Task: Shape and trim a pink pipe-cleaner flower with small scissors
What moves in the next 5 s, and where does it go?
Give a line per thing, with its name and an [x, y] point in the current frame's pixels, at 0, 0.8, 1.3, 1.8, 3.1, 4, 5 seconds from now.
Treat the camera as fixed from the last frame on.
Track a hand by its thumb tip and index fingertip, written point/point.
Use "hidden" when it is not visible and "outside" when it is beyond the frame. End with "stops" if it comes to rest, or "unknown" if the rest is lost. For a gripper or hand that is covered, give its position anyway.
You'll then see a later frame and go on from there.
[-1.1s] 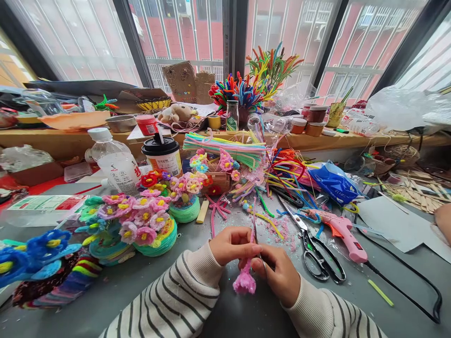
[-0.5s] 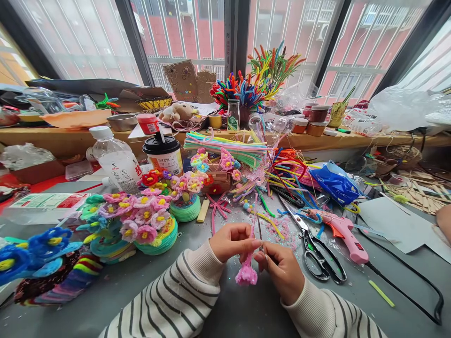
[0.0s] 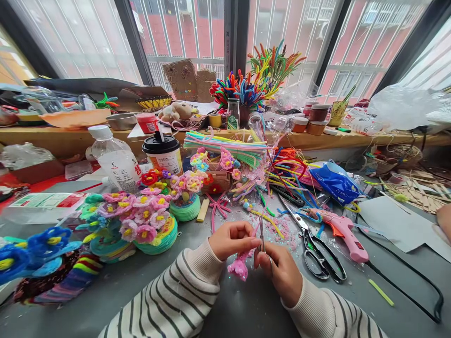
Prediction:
pink pipe-cleaner flower: [240, 265] [250, 254] [249, 254] [246, 252] [247, 255] [247, 255] [247, 262]
right hand: [258, 255]/[259, 270] [262, 250]/[261, 263] [264, 250]/[256, 257] [257, 259]/[257, 271] [254, 260]/[257, 277] [251, 262]/[262, 280] [253, 261]/[260, 281]

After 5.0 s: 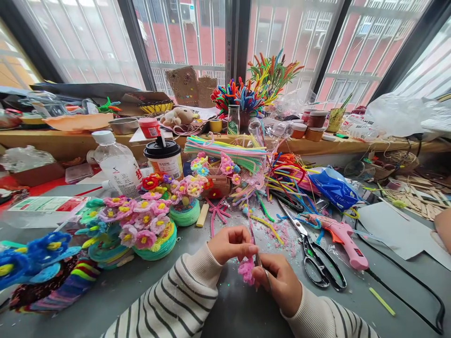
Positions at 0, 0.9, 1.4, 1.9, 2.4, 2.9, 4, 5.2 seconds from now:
right hand: [252, 267]/[260, 288] [250, 269]/[269, 283] [258, 270]/[258, 286] [256, 270]/[261, 284] [253, 267]/[270, 280] [251, 266]/[269, 281] [254, 266]/[259, 285] [257, 263]/[260, 283]

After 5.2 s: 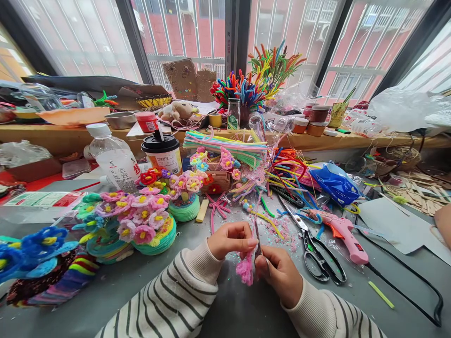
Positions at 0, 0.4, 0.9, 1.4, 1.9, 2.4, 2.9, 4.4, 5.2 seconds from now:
pink pipe-cleaner flower: [245, 267] [245, 268] [247, 266] [247, 270] [247, 269] [246, 263] [243, 255] [244, 260] [245, 260]
left hand: [258, 244]/[247, 245] [259, 246]/[248, 246] [258, 243]/[247, 244] [261, 248]/[249, 247] [261, 247]/[249, 247] [259, 242]/[251, 243] [254, 232]/[260, 246] [256, 239]/[247, 241] [256, 238]/[244, 241]

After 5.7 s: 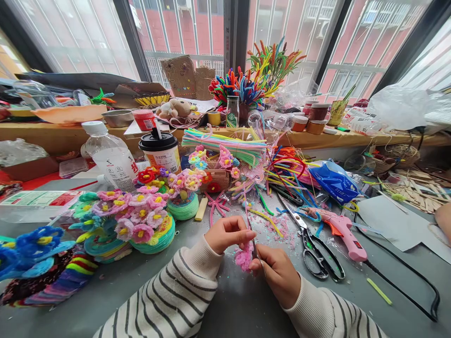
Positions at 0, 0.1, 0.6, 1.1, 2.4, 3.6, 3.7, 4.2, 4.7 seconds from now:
pink pipe-cleaner flower: [244, 255] [244, 255] [245, 262] [244, 257] [247, 262] [251, 267] [251, 266] [242, 257] [248, 241]
small metal scissors: [254, 248] [254, 248] [255, 250] [260, 244] [262, 241] [259, 243] [258, 242] [261, 241] [282, 228]
left hand: [255, 233]/[242, 237] [256, 234]/[243, 237] [258, 241]/[246, 241] [255, 235]/[249, 239] [258, 235]/[257, 248] [258, 238]/[258, 249] [257, 239]/[257, 249] [254, 234]/[250, 244] [251, 225]/[253, 225]
right hand: [249, 259]/[258, 275] [250, 259]/[258, 275] [254, 264]/[259, 278] [260, 257]/[259, 276] [263, 257]/[254, 268] [257, 254]/[255, 266] [258, 252]/[255, 266] [264, 250]/[257, 267] [283, 238]/[263, 245]

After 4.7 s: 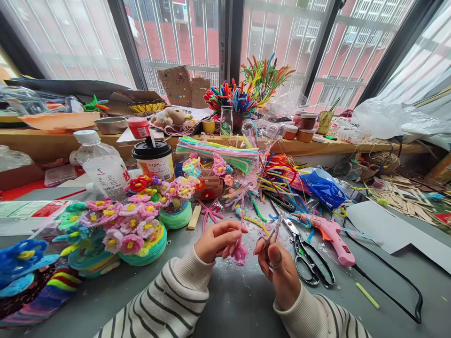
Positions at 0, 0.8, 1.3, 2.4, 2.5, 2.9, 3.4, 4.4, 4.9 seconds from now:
pink pipe-cleaner flower: [240, 250] [232, 213] [241, 214] [250, 221] [251, 223] [253, 224] [255, 226] [249, 214] [247, 213]
small metal scissors: [273, 236] [261, 243] [262, 244] [250, 259] [249, 259] [250, 257] [251, 257] [248, 256] [245, 256]
left hand: [242, 233]/[245, 233] [244, 231]/[228, 220] [250, 243]/[246, 240] [247, 244]/[246, 248] [248, 242]/[246, 250] [249, 243]/[247, 252] [251, 241]/[246, 250] [247, 236]/[244, 241] [244, 236]/[243, 242]
right hand: [273, 246]/[255, 253] [245, 256]/[248, 265] [245, 254]/[249, 262] [242, 271]/[240, 279] [242, 272]/[241, 280] [242, 268]/[237, 278] [242, 268]/[236, 276] [236, 275]/[239, 277] [238, 273]/[237, 276]

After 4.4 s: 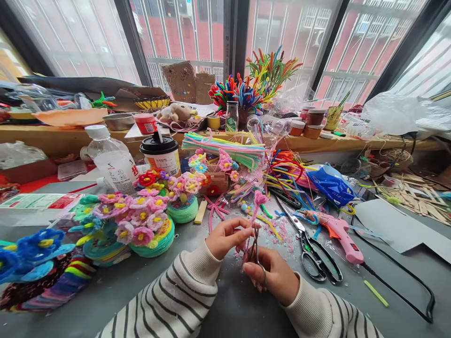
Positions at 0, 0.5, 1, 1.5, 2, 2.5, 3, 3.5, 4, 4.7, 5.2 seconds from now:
left hand: [254, 231]/[251, 235] [251, 230]/[250, 236] [253, 231]/[247, 239] [255, 232]/[249, 239] [255, 231]/[246, 237] [257, 236]/[249, 244] [253, 232]/[247, 242] [257, 236]/[251, 248] stops
right hand: [244, 268]/[246, 270] [246, 267]/[244, 269] [250, 262]/[248, 271] [249, 254]/[255, 269] [246, 258]/[255, 271] [250, 261]/[252, 272] [249, 257]/[253, 271] [254, 260]/[247, 270] [250, 258]/[252, 271] stops

